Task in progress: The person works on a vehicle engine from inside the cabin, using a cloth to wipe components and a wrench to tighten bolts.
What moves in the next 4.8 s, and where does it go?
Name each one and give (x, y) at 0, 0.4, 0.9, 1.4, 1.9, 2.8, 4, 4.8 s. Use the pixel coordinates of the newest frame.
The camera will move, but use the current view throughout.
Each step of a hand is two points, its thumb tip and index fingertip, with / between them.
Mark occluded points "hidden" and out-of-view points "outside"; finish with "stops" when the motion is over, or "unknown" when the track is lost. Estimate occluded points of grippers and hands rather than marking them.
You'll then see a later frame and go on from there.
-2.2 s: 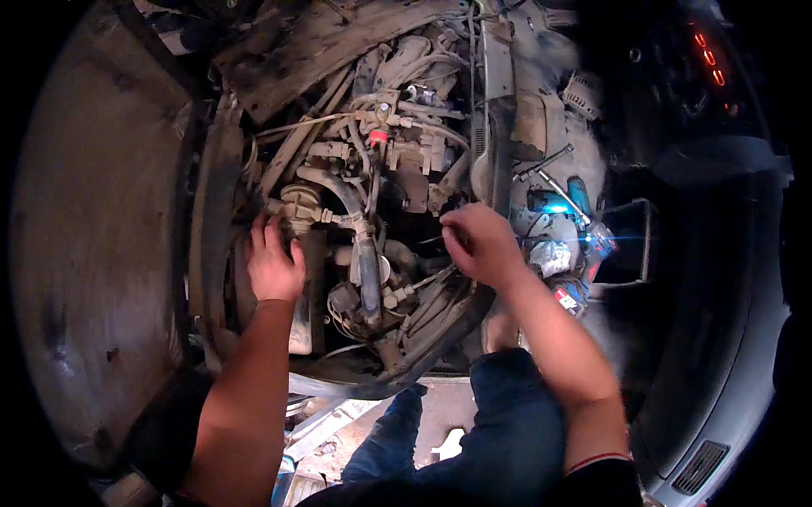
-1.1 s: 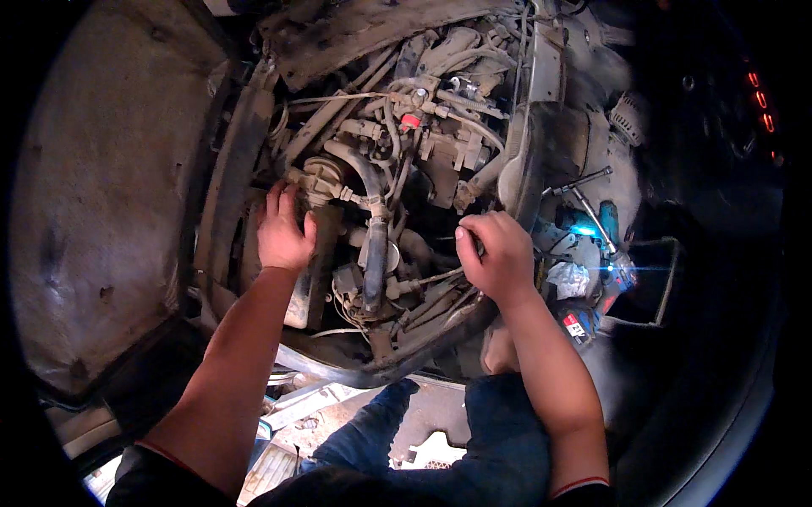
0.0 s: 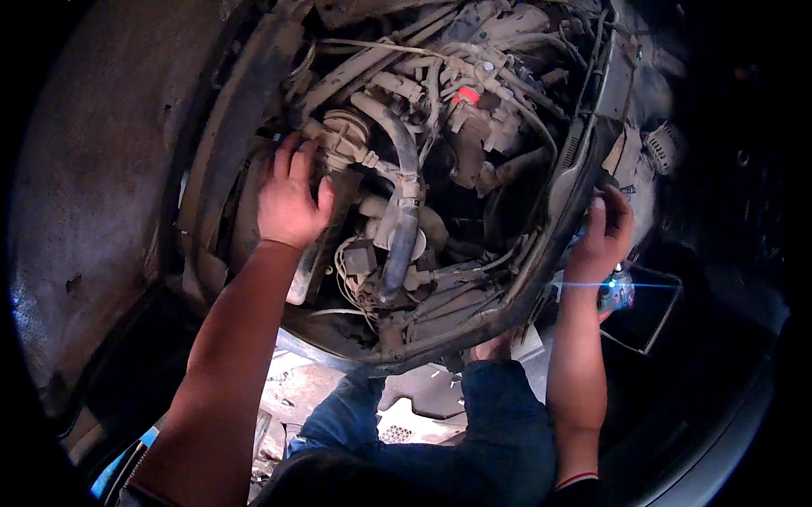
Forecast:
metal coolant outlet housing on a hose: (488, 179) (488, 179) (488, 179) (496, 183) (505, 188) (490, 170) (507, 146) (527, 154)
left hand: (321, 178)/(312, 140) (321, 180)/(310, 143) (466, 191)/(463, 165) (489, 198)/(470, 186) (492, 212)/(485, 182) (487, 139)/(484, 142) (527, 132)/(499, 145) (545, 148)/(518, 143)
right hand: (598, 199)/(606, 186) (576, 97)/(612, 92) (553, 102)/(586, 89) (544, 106)/(570, 97) (543, 102)/(570, 100) (545, 98)/(577, 96) (550, 99)/(579, 101) (588, 96)/(582, 107)

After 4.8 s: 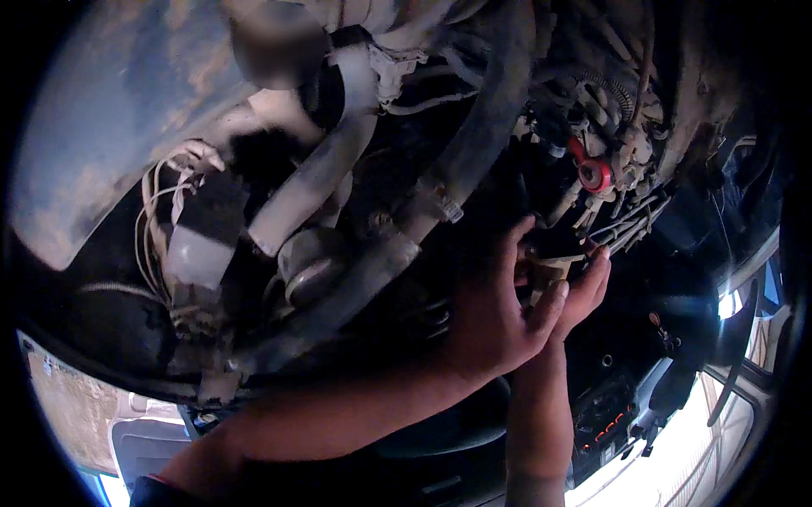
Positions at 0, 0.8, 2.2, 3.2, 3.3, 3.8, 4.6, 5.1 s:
metal coolant outlet housing on a hose: (548, 271) (555, 275) (476, 173) (434, 107) (426, 106) (425, 122) (442, 137) (477, 220)
white tissue: hidden hidden hidden (516, 505) (512, 502) outside outside (611, 279)
left hand: (564, 287)/(540, 233) (567, 294)/(546, 256) (493, 122)/(462, 111) (441, 72)/(425, 77) (435, 76)/(416, 82) (444, 81)/(430, 110) (456, 105)/(436, 117) (483, 182)/(436, 135)
right hand: (604, 254)/(585, 240) (616, 281)/(597, 254) (589, 215)/(572, 216) outside/(525, 501) (507, 503)/(510, 496) outside outside (625, 302)/(645, 297)

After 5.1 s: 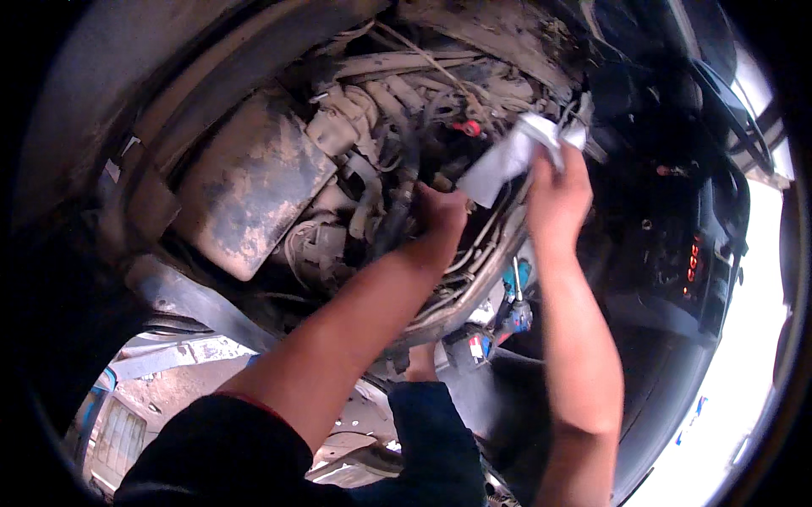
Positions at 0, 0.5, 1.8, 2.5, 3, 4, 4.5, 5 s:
metal coolant outlet housing on a hose: (468, 204) (449, 194) (466, 185) (447, 186) (451, 186) (455, 191) (455, 195) (459, 198)
white tissue: (514, 155) (423, 164) (428, 164) (423, 157) (428, 160) (434, 175) (431, 194) (442, 203)
left hand: (459, 185)/(421, 182) (470, 187)/(430, 181) (448, 166)/(436, 181) (426, 151)/(429, 163) (431, 161)/(432, 166) (442, 176)/(446, 180) (440, 197)/(440, 193) (430, 213)/(441, 199)
right hand: (537, 157)/(549, 145) (445, 169)/(444, 162) (464, 196)/(475, 166) (453, 207)/(464, 182) (457, 204)/(470, 188) stops

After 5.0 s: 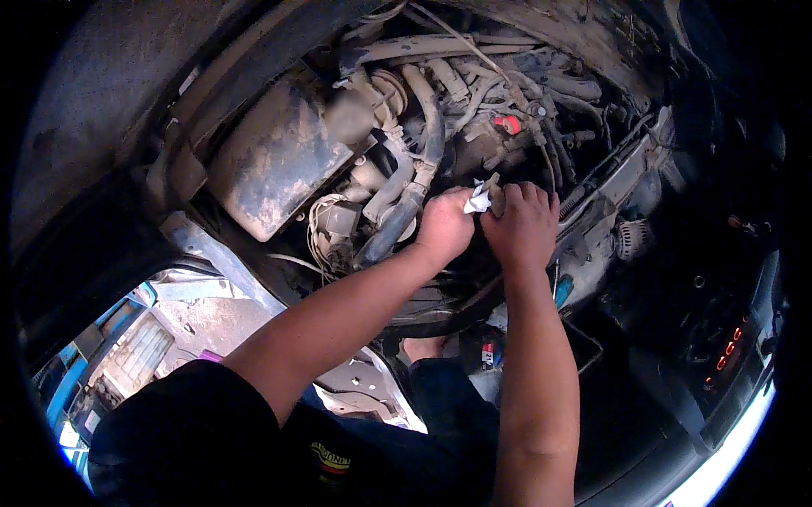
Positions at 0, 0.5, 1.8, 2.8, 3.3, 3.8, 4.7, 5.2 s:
white tissue: (477, 199) (460, 173) (464, 175) (459, 167) (463, 184) (469, 166) (472, 171) (481, 172)
left hand: (463, 208)/(478, 195) (456, 181)/(455, 177) (474, 177)/(479, 189) (444, 163)/(454, 158) (455, 177)/(452, 161) (464, 177)/(472, 165) (465, 186)/(467, 162) (476, 175)/(479, 168)

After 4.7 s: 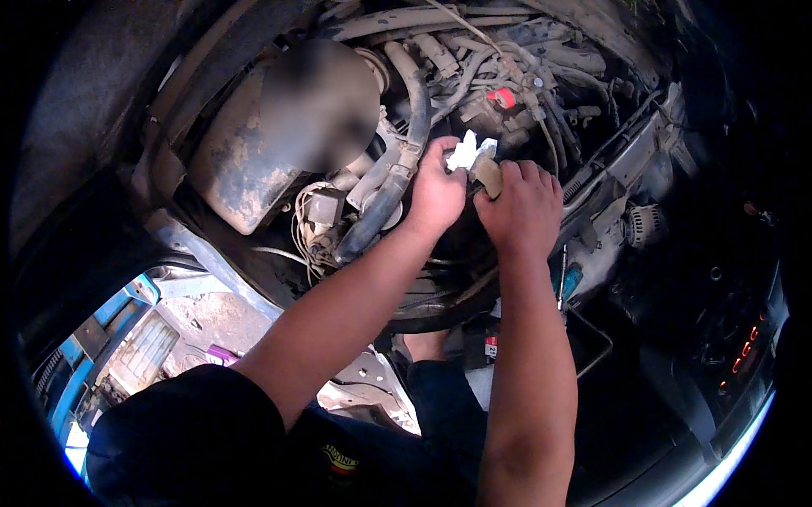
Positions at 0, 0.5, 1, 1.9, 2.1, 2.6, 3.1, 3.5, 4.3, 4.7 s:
white tissue: (468, 152) (477, 152) (473, 158) (480, 153) (485, 149) (489, 153) (478, 170) (450, 190) (536, 195) hidden
left hand: (461, 169)/(462, 144) (472, 156)/(476, 149) (466, 172)/(467, 163) (470, 153)/(479, 148) (472, 153)/(478, 148) (476, 162)/(479, 160) (465, 179)/(472, 178) (439, 198)/(447, 190) (612, 302)/(643, 285) outside
right hand: (490, 190)/(507, 178) (490, 191)/(506, 178) (488, 193)/(505, 180) (488, 189)/(508, 178) (490, 189)/(508, 176) (492, 191)/(508, 175) (493, 192)/(510, 173) (491, 188)/(508, 171) (462, 141)/(474, 137) (482, 133)/(487, 127)

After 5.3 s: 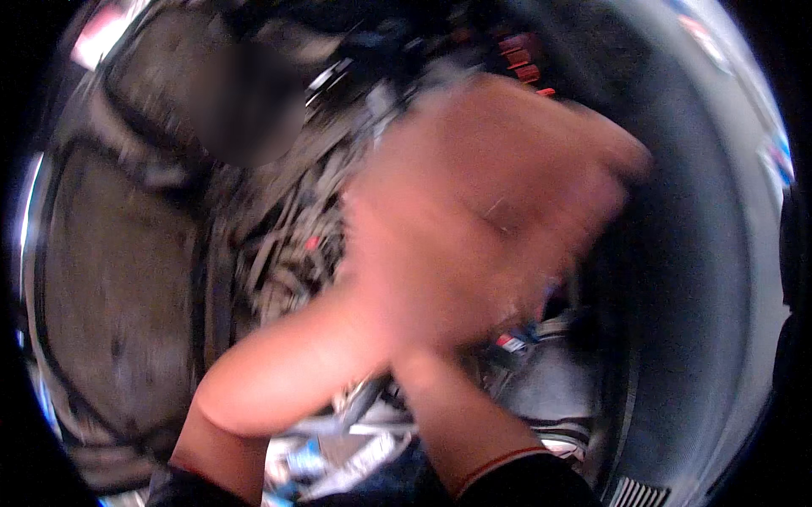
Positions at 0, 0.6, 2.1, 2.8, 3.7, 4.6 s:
metal coolant outlet housing on a hose: hidden (359, 263) (359, 263) (358, 260) (360, 242) (362, 236)
left hand: (548, 219)/(552, 189) (349, 276)/(353, 273) (348, 260)/(359, 254) (330, 262)/(352, 255) (343, 247)/(348, 234) (345, 233)/(354, 228)
right hand: (353, 268)/(354, 263) (371, 270)/(370, 253) (369, 271)/(368, 253) (369, 263)/(364, 247) (385, 212)/(386, 198) (385, 218)/(385, 205)

